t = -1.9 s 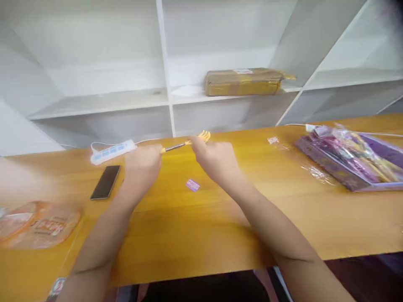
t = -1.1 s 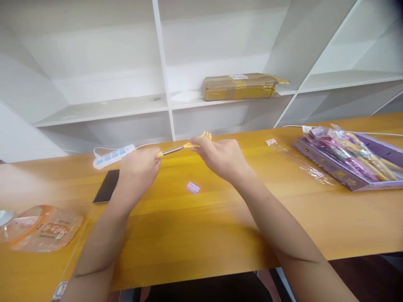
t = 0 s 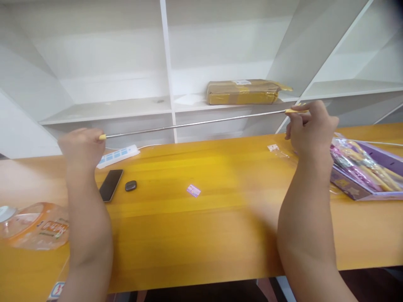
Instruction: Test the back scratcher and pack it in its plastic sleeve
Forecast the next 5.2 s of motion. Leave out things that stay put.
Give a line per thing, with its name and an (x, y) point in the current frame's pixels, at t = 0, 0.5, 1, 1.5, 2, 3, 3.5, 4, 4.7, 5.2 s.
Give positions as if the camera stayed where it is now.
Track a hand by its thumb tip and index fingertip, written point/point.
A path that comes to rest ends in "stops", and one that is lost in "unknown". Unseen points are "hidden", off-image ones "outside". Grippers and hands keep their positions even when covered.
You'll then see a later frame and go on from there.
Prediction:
yellow telescopic back scratcher: (195, 123) (195, 122) (192, 122) (193, 125) (191, 125) (189, 127) (181, 128) (177, 152) stops
left hand: (98, 141)/(93, 147) (98, 140)/(92, 147) (99, 139)/(89, 146) (95, 142)/(89, 149) (91, 143)/(86, 150) (90, 147)/(86, 153) (103, 146)/(104, 154) (159, 158)/(160, 163) stops
right hand: (292, 119)/(289, 113) (288, 116)/(292, 111) (286, 116)/(291, 111) (284, 117)/(289, 112) (281, 117)/(284, 111) (278, 118)/(281, 111) (255, 119)/(257, 117) (198, 145)/(199, 146) (193, 148)/(197, 149) (193, 149)/(197, 150)

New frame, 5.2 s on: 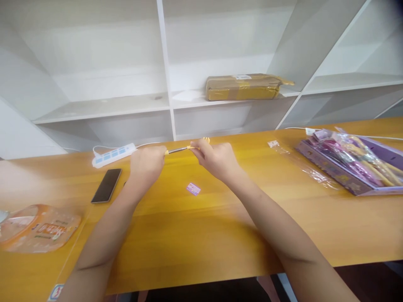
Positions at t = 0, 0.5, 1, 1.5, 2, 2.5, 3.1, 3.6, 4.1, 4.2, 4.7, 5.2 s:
yellow telescopic back scratcher: (174, 151) (173, 151) (174, 149) (173, 148) (177, 138) (193, 122) (196, 122) (197, 121) (198, 121) (201, 121) (203, 122) (176, 150)
left hand: (155, 157)/(157, 162) (156, 156)/(158, 162) (155, 155)/(156, 160) (151, 154)/(154, 159) (142, 148)/(143, 154) (94, 141)/(92, 147) (99, 143)/(95, 148) (97, 142)/(92, 148) (99, 141)/(97, 148) (103, 142)/(100, 148) (123, 144)/(124, 149) (162, 158)/(164, 162)
right hand: (192, 147)/(196, 148) (192, 147)/(197, 146) (193, 146)/(200, 145) (194, 144)/(200, 146) (213, 131)/(217, 133) (301, 115)/(294, 111) (301, 113)/(297, 108) (306, 111)/(303, 101) (308, 110)/(305, 101) (310, 110)/(307, 100) (288, 110)/(282, 102) (195, 146)/(192, 146)

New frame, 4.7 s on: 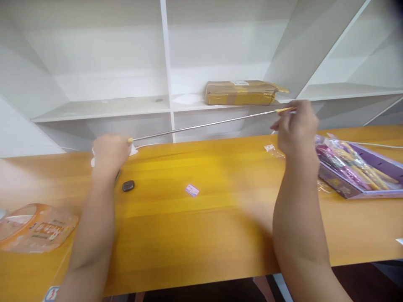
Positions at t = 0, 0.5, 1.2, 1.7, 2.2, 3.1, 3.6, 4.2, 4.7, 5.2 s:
yellow telescopic back scratcher: (203, 125) (176, 152) (172, 166) (172, 162) (179, 161) (199, 158) (221, 148) (210, 161) (213, 159) (213, 157)
clear plastic sleeve: (280, 157) (280, 157) (297, 168) (273, 173) (242, 158) (197, 130) (159, 110) hidden hidden hidden
left hand: (124, 144)/(125, 150) (162, 159)/(164, 163) (171, 167)/(169, 169) (174, 164)/(171, 158) unknown
right hand: (283, 116)/(278, 108) (195, 148)/(191, 148) (276, 157)/(283, 152) (269, 159)/(275, 162) (245, 131)/(246, 139) (206, 138)/(212, 147) (211, 139)/(216, 152) (200, 161)/(208, 172) (203, 157)/(210, 168) (204, 154)/(209, 165)

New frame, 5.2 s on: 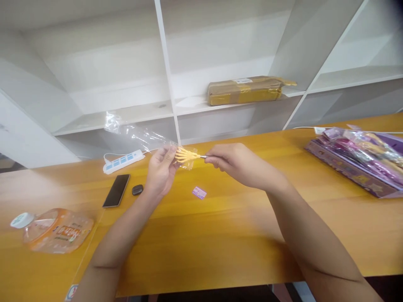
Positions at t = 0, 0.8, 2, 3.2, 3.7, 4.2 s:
yellow telescopic back scratcher: (216, 159) (217, 155) (195, 149) (171, 150) (164, 147) (167, 145)
clear plastic sleeve: (145, 138) (144, 138) (131, 136) (149, 144) (157, 141) (164, 141)
left hand: (175, 147)/(175, 151) (172, 144)/(175, 147) (166, 141)/(167, 144) (189, 158)/(191, 158) (193, 162)/(194, 163) (189, 155)/(191, 160)
right hand: (206, 157)/(212, 167) (208, 155)/(213, 165) (216, 155)/(231, 165) (205, 170)/(211, 169) (199, 183)/(200, 162) (201, 179)/(202, 164)

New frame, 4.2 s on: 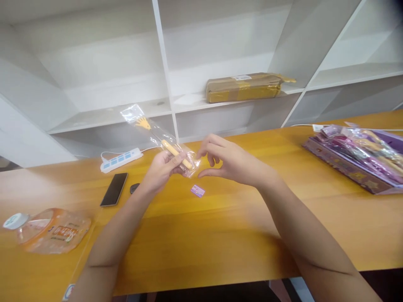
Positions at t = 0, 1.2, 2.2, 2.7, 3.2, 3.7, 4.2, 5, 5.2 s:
yellow telescopic back scratcher: (164, 143) (173, 147) (184, 153) (173, 148) (164, 143) (176, 149) (172, 144) (175, 158) (177, 183)
clear plastic sleeve: (161, 139) (171, 143) (183, 150) (171, 146) (161, 141) (173, 144) (166, 139) (170, 153) (174, 180)
left hand: (187, 153)/(189, 158) (189, 157)/(193, 164) (195, 157)/(195, 170) (186, 151)/(190, 157) (183, 149)/(185, 154) (194, 156)/(194, 161) (202, 170)/(197, 168) (201, 189)/(200, 181) (200, 213)/(198, 205)
right hand: (199, 178)/(200, 162) (205, 183)/(203, 177) (210, 185)/(211, 186) (206, 172)/(205, 172) (204, 166)/(209, 166) (204, 165)/(207, 170) (199, 163)/(203, 163) (190, 182)/(201, 188) (190, 207)/(196, 214)

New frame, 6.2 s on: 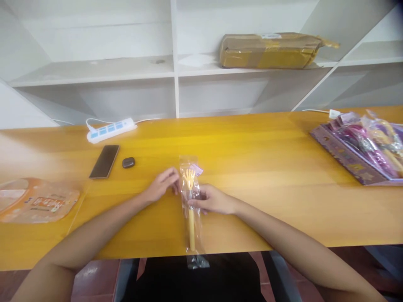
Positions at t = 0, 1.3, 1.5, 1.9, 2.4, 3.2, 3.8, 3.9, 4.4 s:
yellow telescopic back scratcher: (191, 210) (192, 230) stops
clear plastic sleeve: (191, 212) (193, 233) stops
small purple label card: (196, 169) (197, 171) (197, 175) (198, 169) (196, 170) (193, 173) (190, 178) (190, 179) (189, 182)
left hand: (180, 177)/(180, 183) (181, 173)/(178, 174) (180, 173)/(177, 169) (180, 176)/(185, 173) (174, 174)/(189, 171) stops
right hand: (186, 204)/(188, 204) (199, 174)/(197, 164) (198, 179)/(195, 168) (203, 167)/(203, 171) (200, 173)/(200, 170) (201, 174)/(198, 171) (200, 178)/(191, 174) (199, 179)/(190, 175) (198, 182)/(188, 179)

